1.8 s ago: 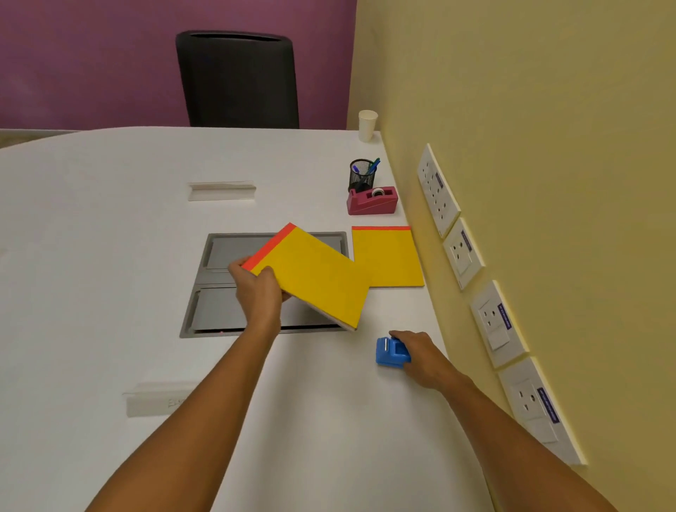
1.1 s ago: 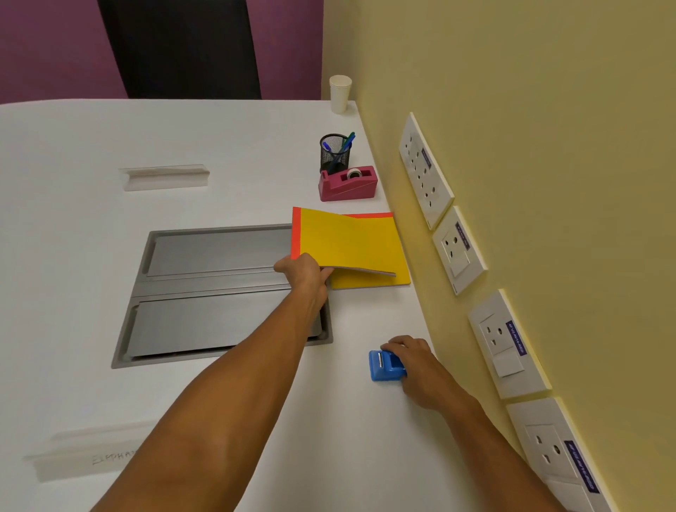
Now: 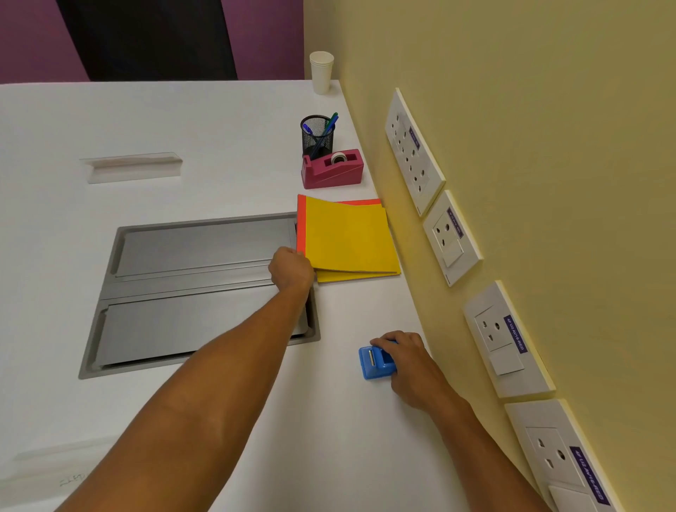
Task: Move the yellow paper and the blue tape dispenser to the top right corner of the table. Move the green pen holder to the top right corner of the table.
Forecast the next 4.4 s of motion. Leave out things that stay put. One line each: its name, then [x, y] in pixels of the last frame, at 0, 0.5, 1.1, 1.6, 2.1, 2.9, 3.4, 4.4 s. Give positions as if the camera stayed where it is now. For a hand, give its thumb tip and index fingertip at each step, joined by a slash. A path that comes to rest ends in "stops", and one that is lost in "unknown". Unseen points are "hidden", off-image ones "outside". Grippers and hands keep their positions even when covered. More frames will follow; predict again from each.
yellow notepad with red binding: [346, 235] [337, 234] [351, 249] [352, 240] [356, 242] [358, 233] stops
left hand: [296, 252]/[297, 256] [278, 220]/[285, 221] [313, 227]/[284, 219] [313, 234]/[309, 213] [317, 236]/[317, 216] [245, 337]/[243, 310] [7, 504]/outside outside
right hand: [397, 373]/[374, 336] [396, 374]/[373, 338] [397, 375]/[372, 337] [397, 374]/[371, 336] [394, 375]/[369, 339] [342, 388]/[321, 328] outside/[128, 451] outside

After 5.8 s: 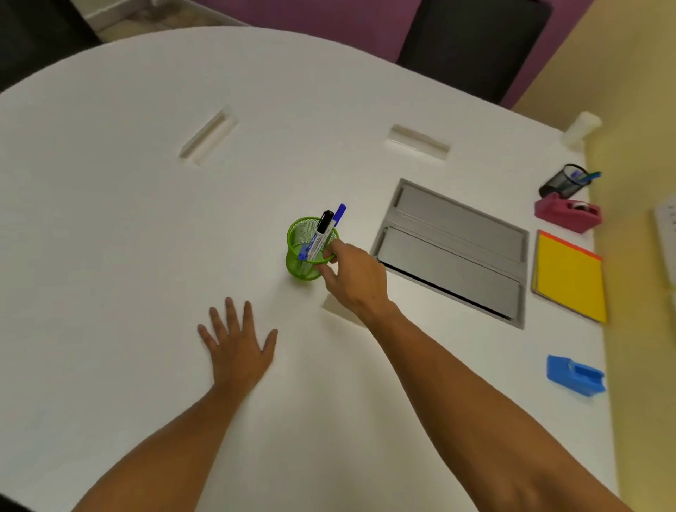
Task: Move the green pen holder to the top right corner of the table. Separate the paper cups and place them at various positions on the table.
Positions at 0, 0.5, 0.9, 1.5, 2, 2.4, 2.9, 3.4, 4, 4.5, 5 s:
green mesh pen holder: [311, 249] [444, 292] [545, 324] [582, 327] [584, 331] [584, 333] [584, 333] [584, 333] hidden hidden hidden
left hand: [275, 333]/[249, 311] [396, 369]/[387, 351] [478, 409]/[465, 361] [476, 399]/[469, 357] [478, 399]/[469, 357] [479, 402]/[473, 355] [479, 401]/[460, 350] [430, 495]/[383, 399] outside unknown
right hand: [322, 265]/[331, 258] [457, 312]/[467, 307] [558, 338]/[566, 335] [585, 338]/[594, 341] [590, 352]/[600, 341] [579, 381]/[603, 362] [543, 406]/[562, 380] [443, 447]/[469, 391] outside unknown

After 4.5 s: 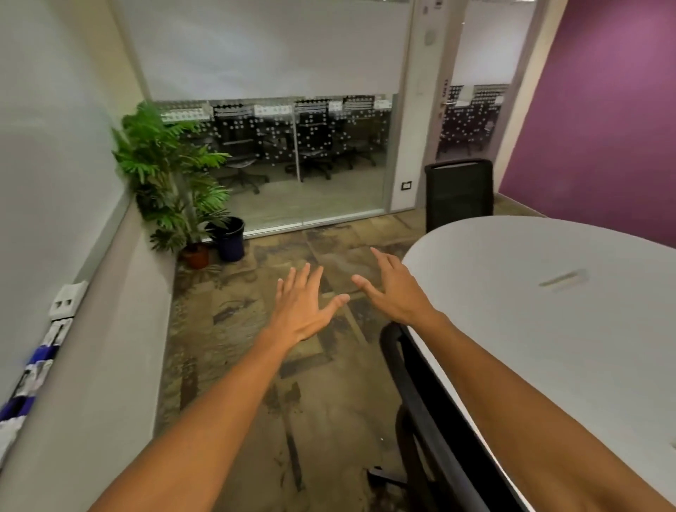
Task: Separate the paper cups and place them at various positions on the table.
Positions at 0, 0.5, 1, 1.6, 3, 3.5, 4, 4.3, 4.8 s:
left hand: [348, 295]/[321, 265] [280, 239]/[261, 223] [281, 195]/[262, 189] [292, 159]/[283, 158] [400, 124]/[400, 125] [455, 126]/[457, 125] [516, 127]/[520, 126] [556, 127]/[564, 128] [633, 139]/[646, 141]
right hand: [356, 277]/[374, 248] [281, 231]/[302, 210] [289, 194]/[303, 180] [300, 161]/[314, 153] [410, 131]/[422, 128] [464, 131]/[477, 128] [523, 133]/[539, 129] [562, 136]/[579, 132] [635, 151]/[657, 149]

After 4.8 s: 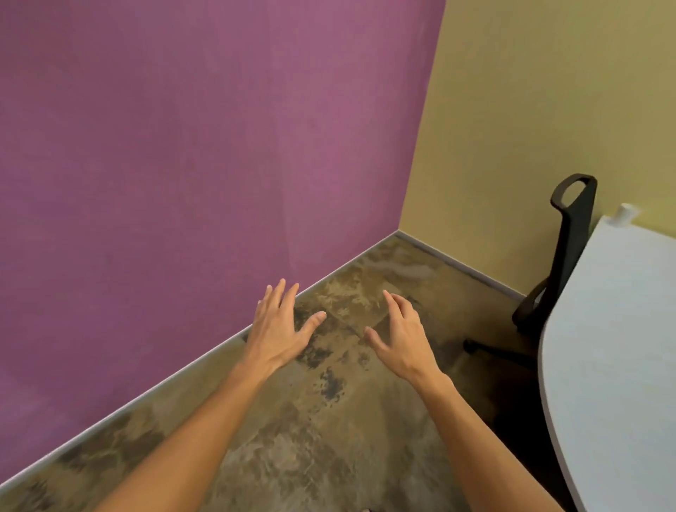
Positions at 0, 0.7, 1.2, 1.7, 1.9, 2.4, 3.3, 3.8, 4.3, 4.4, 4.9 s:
white paper cup: [624, 215] [624, 215] [624, 215] [624, 215] [624, 215] [624, 215] [623, 212] [627, 202] [612, 168] [611, 162] [601, 146]
white paper cup: hidden hidden hidden hidden hidden [599, 150] [621, 175] [633, 189] [613, 157] [611, 151] [605, 135]
white paper cup: hidden hidden hidden hidden hidden [601, 149] [622, 174] [634, 189] [615, 156] [613, 151] [611, 133]
left hand: [321, 311]/[293, 280] [406, 207]/[394, 189] [439, 171]/[435, 158] [481, 158]/[478, 148] [497, 156]/[496, 147] [546, 158]/[552, 151] [616, 194]/[626, 192] [615, 191]/[634, 187] [598, 167]/[628, 160] [597, 161]/[626, 155] [607, 128]/[618, 139]
right hand: [367, 325]/[387, 289] [424, 206]/[439, 191] [449, 171]/[465, 163] [487, 157]/[502, 151] [504, 158]/[520, 152] [557, 154]/[578, 152] [614, 208]/[643, 206] [620, 195]/[654, 196] [604, 157]/[645, 152] [605, 149]/[644, 146] [593, 135]/[617, 138]

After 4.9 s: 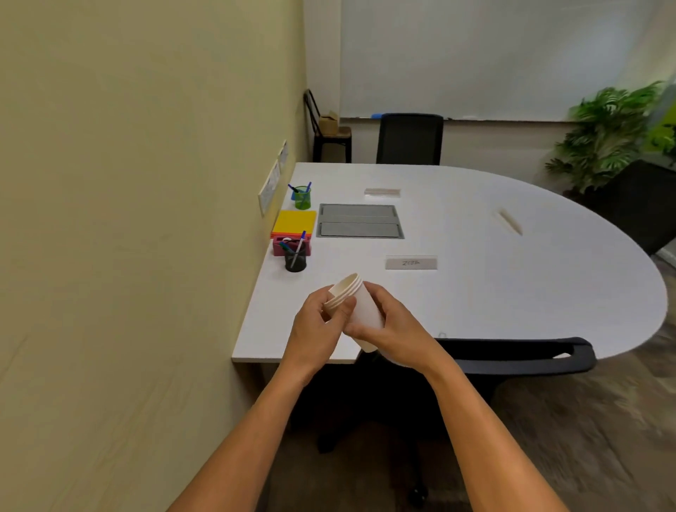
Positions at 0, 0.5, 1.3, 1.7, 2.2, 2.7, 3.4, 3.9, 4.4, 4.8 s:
white paper cup: [360, 315] [571, 395] [654, 345] [605, 292] [606, 271] [595, 259] [514, 265] [472, 256] [464, 259] [463, 259]
white paper cup: [354, 303] [564, 386] [642, 337] [577, 277] [573, 261] [553, 258] [495, 269] [485, 274] [488, 280] [491, 275]
white paper cup: [346, 292] [555, 376] [631, 331] [565, 271] [560, 257] [546, 256] [493, 268] [485, 274] [488, 279] [491, 274]
left hand: [354, 295]/[345, 286] [574, 349]/[555, 344] [650, 306]/[628, 319] [572, 261]/[565, 266] [550, 252]/[557, 253] [519, 260]/[517, 258] [471, 276]/[472, 275] [462, 289]/[464, 287] [468, 296]/[468, 294] [471, 290]/[472, 287]
right hand: [344, 328]/[355, 285] [559, 407]/[541, 347] [648, 362]/[637, 313] [602, 306]/[591, 274] [605, 282]/[592, 256] [594, 266]/[583, 247] [511, 276]/[511, 258] [473, 266]/[471, 251] [464, 268]/[462, 255] [470, 272]/[472, 251]

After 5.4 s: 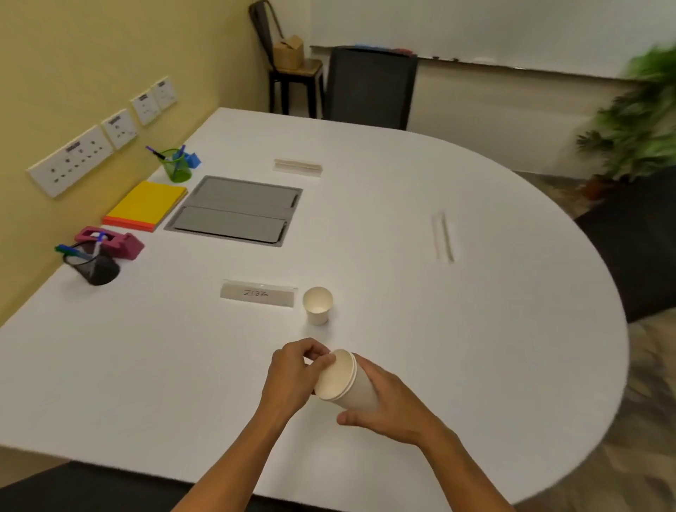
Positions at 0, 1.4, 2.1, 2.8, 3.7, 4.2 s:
white paper cup: [352, 384] outside outside outside outside outside
white paper cup: [340, 377] outside outside outside outside outside
left hand: [334, 356]/[332, 359] outside outside outside outside outside
right hand: [335, 417]/[342, 356] outside outside outside outside outside

